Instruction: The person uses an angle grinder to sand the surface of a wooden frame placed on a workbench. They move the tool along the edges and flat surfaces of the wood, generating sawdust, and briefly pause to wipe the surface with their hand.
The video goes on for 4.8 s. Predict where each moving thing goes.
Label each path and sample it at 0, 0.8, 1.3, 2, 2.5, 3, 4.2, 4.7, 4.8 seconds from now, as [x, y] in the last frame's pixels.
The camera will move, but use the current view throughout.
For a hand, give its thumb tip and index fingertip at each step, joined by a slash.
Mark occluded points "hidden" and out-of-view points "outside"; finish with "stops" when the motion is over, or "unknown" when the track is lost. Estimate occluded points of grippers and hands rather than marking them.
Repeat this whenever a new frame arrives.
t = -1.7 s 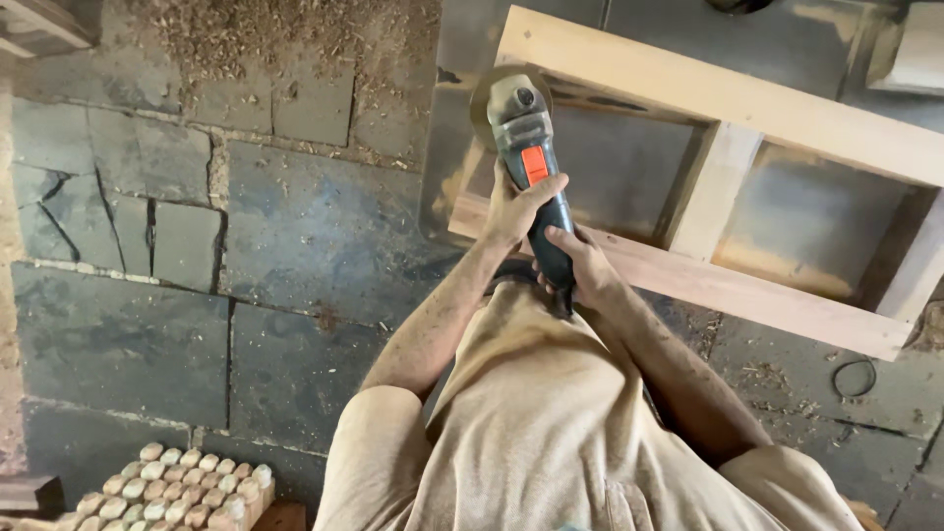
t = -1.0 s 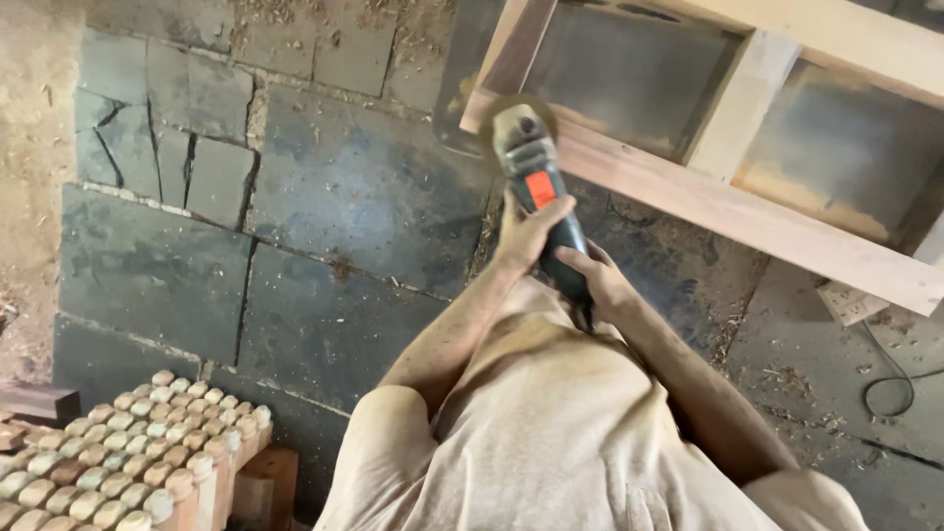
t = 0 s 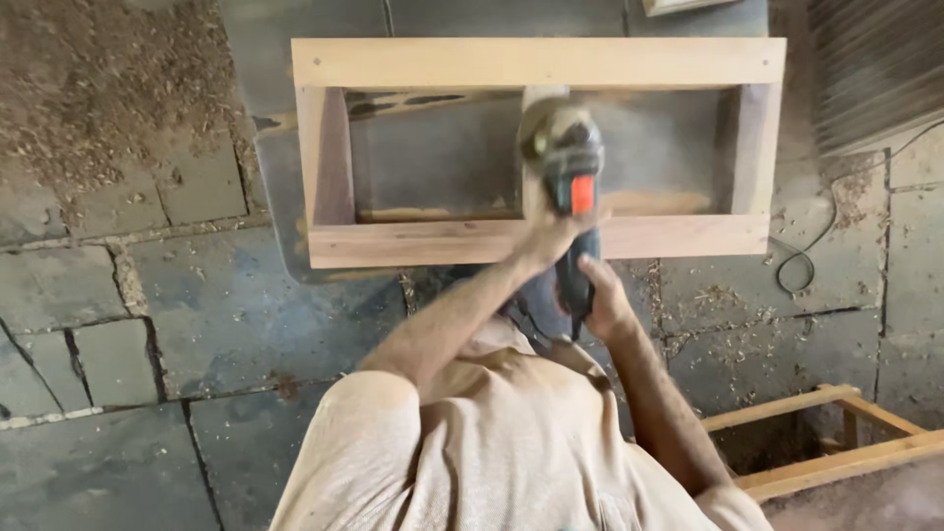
angle grinder with orange switch: [575, 195] [555, 185] [540, 235] [558, 297] [586, 149] [572, 224] [565, 158] [545, 221] [545, 236]
left hand: [608, 215]/[592, 189] [581, 200]/[548, 161] [564, 250]/[538, 213] [587, 324]/[555, 268] [609, 168]/[591, 148] [593, 241]/[562, 201] [592, 173]/[564, 136] [569, 239]/[537, 198] [567, 255]/[538, 211]
right hand: [587, 259]/[567, 263] [566, 249]/[548, 256] [551, 296]/[539, 294] [566, 366]/[555, 353] [587, 218]/[570, 223] [578, 289]/[566, 284] [559, 223]/[548, 223] [544, 287]/[538, 278] [544, 301]/[538, 291]

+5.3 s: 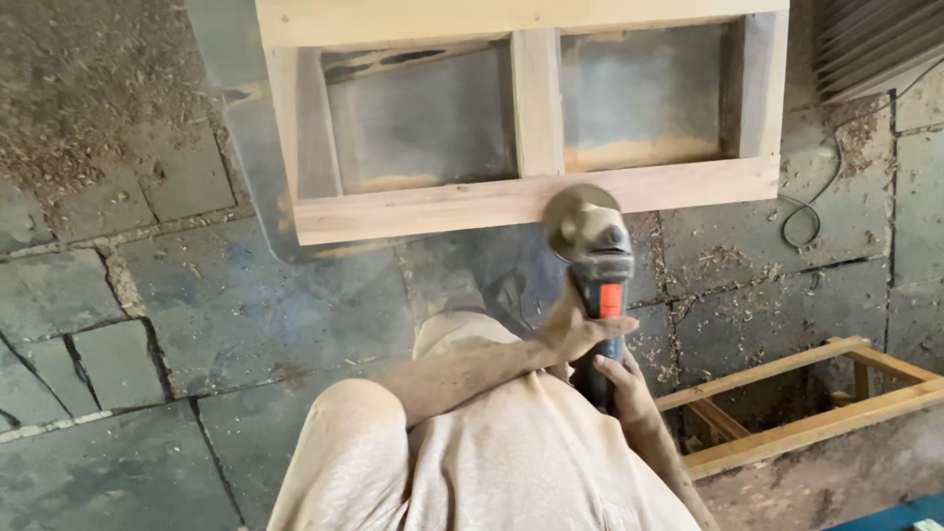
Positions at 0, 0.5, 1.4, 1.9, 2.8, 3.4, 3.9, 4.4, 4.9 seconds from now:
angle grinder with orange switch: [602, 295] [570, 136] [582, 221] [599, 268] [575, 210] [603, 222] [343, 256] [549, 236] [724, 211]
left hand: [636, 322]/[597, 259] [604, 156]/[569, 126] [613, 239]/[576, 196] [634, 292]/[597, 236] [610, 225]/[567, 185] [627, 245]/[583, 202] [365, 257]/[341, 241] [578, 246]/[531, 218] [764, 230]/[714, 194]
right hand: [597, 357]/[586, 342] [581, 212]/[568, 202] [589, 284]/[578, 271] [597, 329]/[586, 318] [586, 273]/[577, 256] [601, 290]/[585, 276] [396, 304]/[396, 268] [581, 295]/[568, 264] [729, 275]/[707, 261]

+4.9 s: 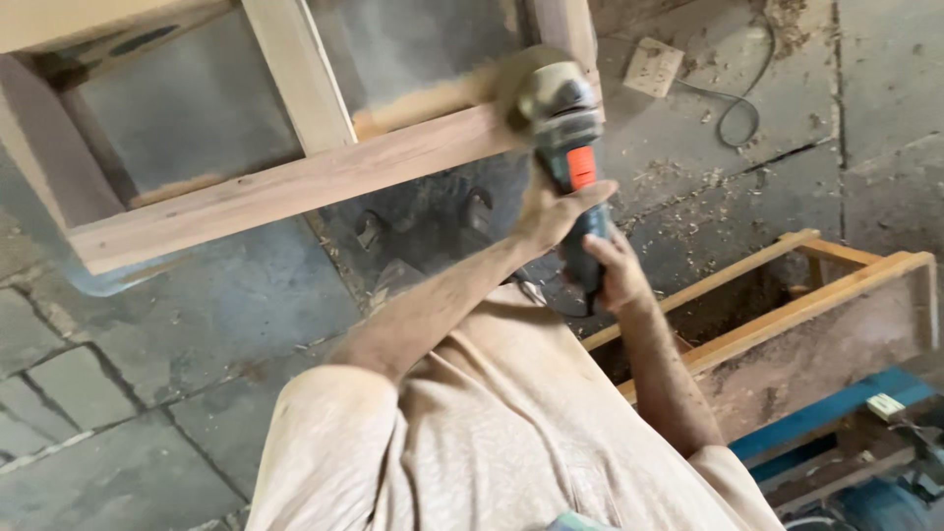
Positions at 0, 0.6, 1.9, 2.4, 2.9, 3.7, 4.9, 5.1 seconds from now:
angle grinder with orange switch: [574, 167] [564, 171] [322, 257] [581, 172] [604, 10] [592, 76] outside [459, 2]
left hand: [606, 188]/[564, 147] [590, 204]/[563, 150] [345, 271]/[316, 237] [606, 198]/[580, 153] [634, 28]/outside [615, 105]/[591, 55] outside [491, 19]/outside
right hand: [586, 239]/[574, 221] [571, 244]/[548, 236] [366, 314]/[370, 281] [570, 241]/[558, 228] [589, 91]/[570, 89] [576, 156]/[563, 147] [554, 68]/[528, 77] [482, 97]/[469, 103]

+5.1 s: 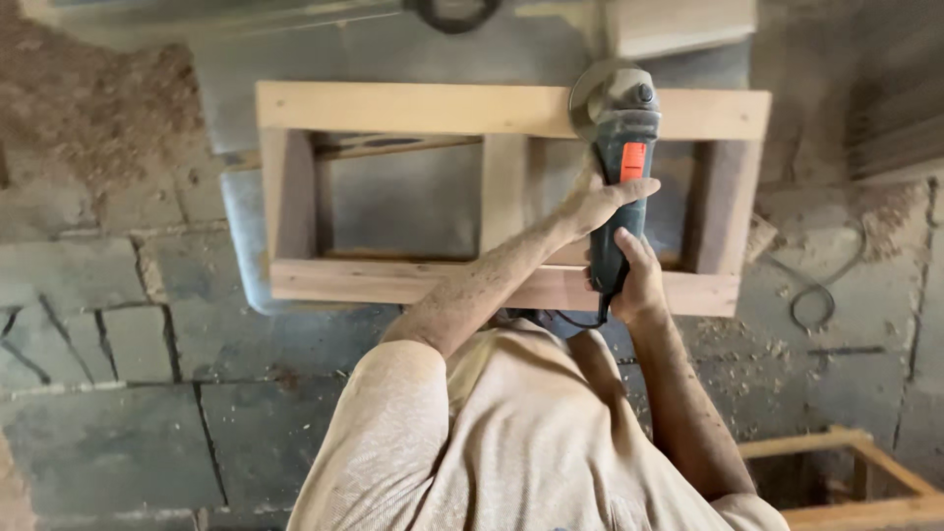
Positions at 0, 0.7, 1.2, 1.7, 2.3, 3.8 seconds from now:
angle grinder with orange switch: [624, 165] [549, 194] [773, 206] [722, 280] [766, 230] [317, 198]
left hand: [649, 184]/[628, 150] [577, 208]/[561, 189] [805, 229]/[772, 186] [755, 307]/[734, 263] [796, 262]/[782, 212] [331, 204]/[318, 184]
right hand: [622, 232]/[607, 233] [567, 257]/[563, 241] [751, 266]/[725, 259] [706, 345]/[690, 332] [741, 291]/[712, 280] [354, 253]/[362, 241]

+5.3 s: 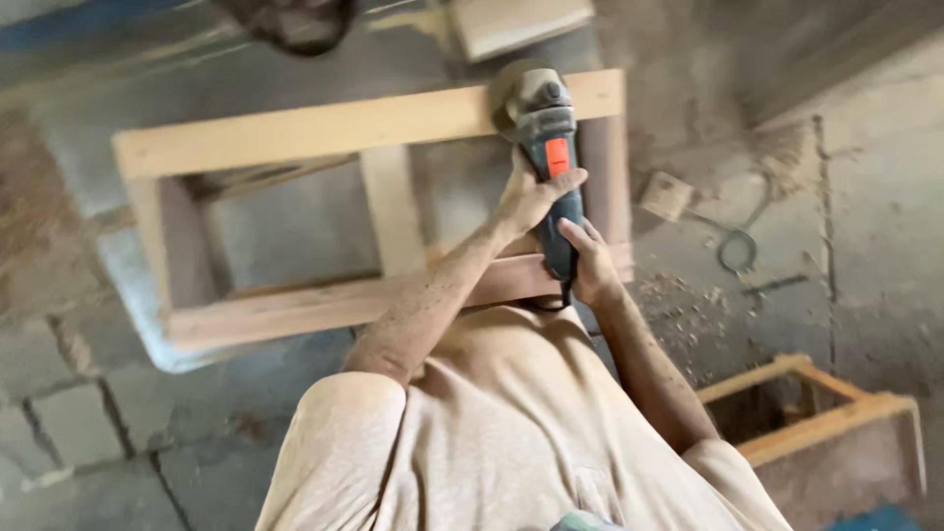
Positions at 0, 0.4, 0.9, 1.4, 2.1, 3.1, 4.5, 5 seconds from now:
angle grinder with orange switch: [552, 159] [658, 163] [612, 256] [589, 375] [655, 487] [752, 419] [719, 185] [728, 170]
wooden frame with center crossbar: [394, 209] [394, 209] [394, 209] [394, 209] [394, 209] [394, 209] [252, 355] [239, 339]
left hand: [580, 174]/[545, 143] [686, 187]/[646, 143] [621, 295]/[615, 228] [588, 419]/[605, 327] [428, 185]/[402, 154] [512, 294]/[528, 292] outside/[217, 481] outside/[202, 468]
right hand: [568, 222]/[558, 219] [653, 228]/[631, 225] [620, 321]/[576, 272] [569, 459]/[558, 363] [673, 529]/[644, 458] [818, 445]/[777, 398] [784, 162]/[694, 169] [789, 140]/[701, 153]

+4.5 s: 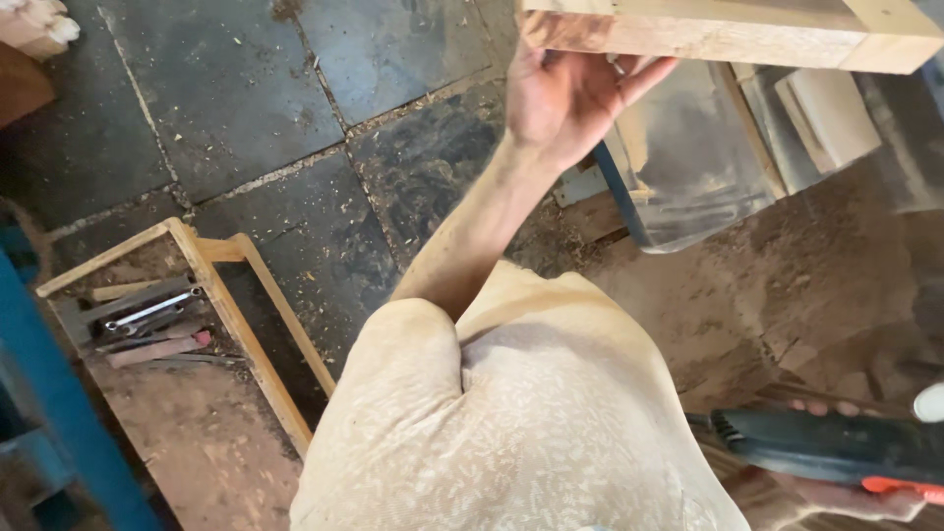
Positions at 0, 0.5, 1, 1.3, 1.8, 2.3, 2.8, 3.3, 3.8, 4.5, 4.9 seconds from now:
angle grinder with orange switch: [855, 450] [875, 455] [802, 451] [799, 458] [800, 471] [781, 502] [811, 508] [856, 458] [858, 452] [819, 371] [759, 302]
wooden frame with center crossbar: [723, 22] [740, 7] [500, 15] outside outside [648, 121] [707, 70] [681, 26] [685, 107] [734, 80] [734, 80]
left hand: [538, 9]/outside outside [300, 15]/outside outside outside [458, 121]/[549, 118] [508, 53]/[641, 77] [528, 9]/[683, 11] [569, 182]/[640, 195] [749, 363]/[759, 346] [732, 329]/[765, 301]
right hand: [919, 498]/[860, 427] outside/[879, 430] [853, 505]/[813, 431] [845, 512]/[806, 441] [845, 523]/[816, 454] outside/[800, 480] outside/[817, 485] [895, 507]/[847, 436] [903, 500]/[852, 437] [788, 405]/[762, 358] [666, 329]/[730, 322]

